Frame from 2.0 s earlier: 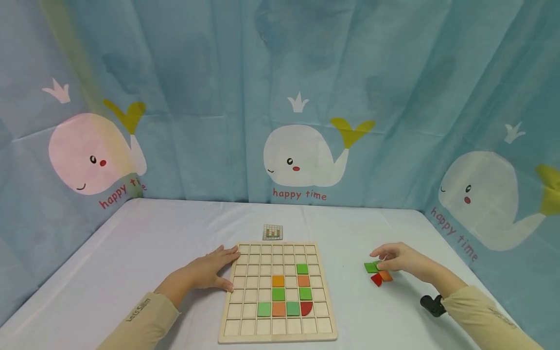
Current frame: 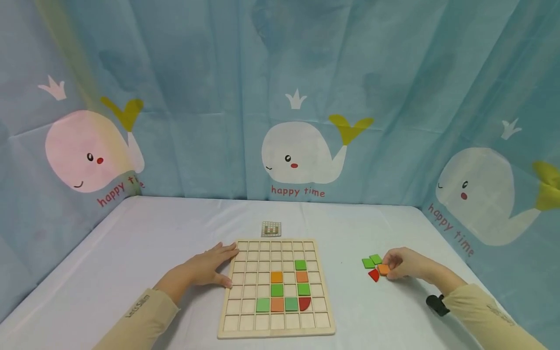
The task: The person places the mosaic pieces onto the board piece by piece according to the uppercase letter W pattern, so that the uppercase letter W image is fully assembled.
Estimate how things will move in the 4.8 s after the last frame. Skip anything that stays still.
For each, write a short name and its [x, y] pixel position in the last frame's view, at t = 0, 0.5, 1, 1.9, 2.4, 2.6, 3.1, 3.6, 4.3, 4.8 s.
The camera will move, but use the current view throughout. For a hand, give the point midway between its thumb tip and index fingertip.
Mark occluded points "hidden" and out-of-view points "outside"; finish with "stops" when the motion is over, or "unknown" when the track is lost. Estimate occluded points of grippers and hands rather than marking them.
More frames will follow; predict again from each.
orange square tile: [383, 269] [374, 259] [356, 255] [324, 253] [310, 255] [305, 256] [293, 257] [277, 266] [256, 276] [252, 278]
right hand: [383, 276] [370, 264] [353, 256] [319, 254] [305, 255] [300, 255] [287, 257] [271, 266] [250, 274] [245, 277]

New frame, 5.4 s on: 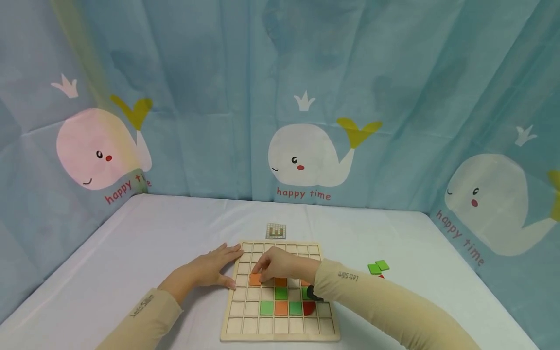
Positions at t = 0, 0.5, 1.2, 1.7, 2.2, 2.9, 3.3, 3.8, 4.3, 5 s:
red quarter-circle tile: [382, 276] [382, 276] [382, 276] [382, 276] [382, 276] [382, 276] [382, 276] [381, 281] [383, 280] [364, 272]
right hand: [249, 282] [255, 276] [256, 277] [285, 262] [327, 247] [362, 249] [374, 279] [374, 286] [377, 286] [359, 274]

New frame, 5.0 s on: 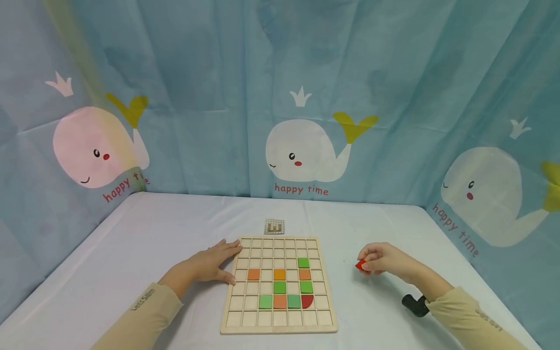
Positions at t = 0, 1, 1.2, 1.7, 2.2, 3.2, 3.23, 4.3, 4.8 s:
red quarter-circle tile: [361, 265] [327, 258] [320, 259] [298, 267] [278, 278] [254, 295] [254, 295] [252, 303] [253, 302]
right hand: [357, 268] [321, 257] [314, 258] [293, 266] [273, 279] [245, 296] [245, 296] [239, 305] [267, 275]

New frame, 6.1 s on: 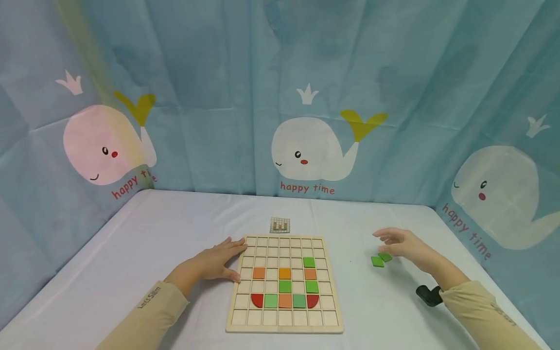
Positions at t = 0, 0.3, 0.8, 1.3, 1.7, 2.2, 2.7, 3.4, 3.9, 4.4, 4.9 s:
green square tile: [385, 257] [385, 257] [385, 257] [385, 257] [385, 256] [389, 251] [384, 242] [350, 238] [328, 239] [312, 237] [296, 241]
right hand: [373, 244] [378, 251] [381, 258] [383, 262] [384, 261] [386, 257] [380, 246] [345, 237] [323, 237] [308, 236] [292, 240]

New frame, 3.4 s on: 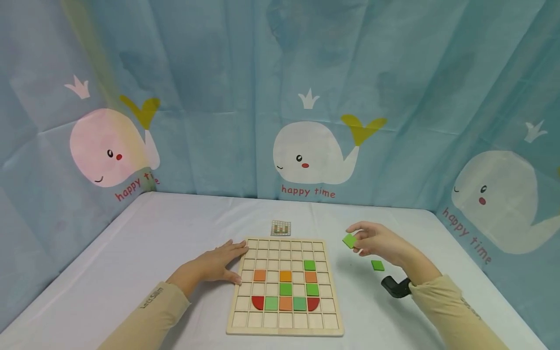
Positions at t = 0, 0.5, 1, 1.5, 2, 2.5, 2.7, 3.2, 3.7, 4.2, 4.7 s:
green square tile: [350, 240] [329, 241] [313, 239] [297, 243] [277, 255] [265, 259] [263, 262] stops
right hand: [345, 240] [324, 239] [308, 239] [293, 242] [272, 254] [260, 259] [258, 262] [257, 261] [272, 254] [316, 243] [356, 244]

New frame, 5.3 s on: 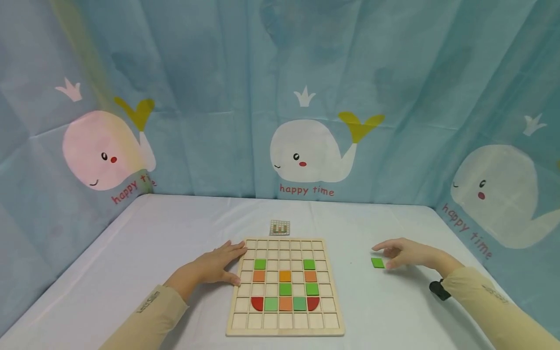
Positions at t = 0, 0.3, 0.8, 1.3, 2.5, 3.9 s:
green square tile: [378, 262] [378, 262] [377, 263] [376, 262] [336, 248] [283, 270]
right hand: [376, 263] [377, 267] [377, 270] [376, 267] [334, 253] [275, 273]

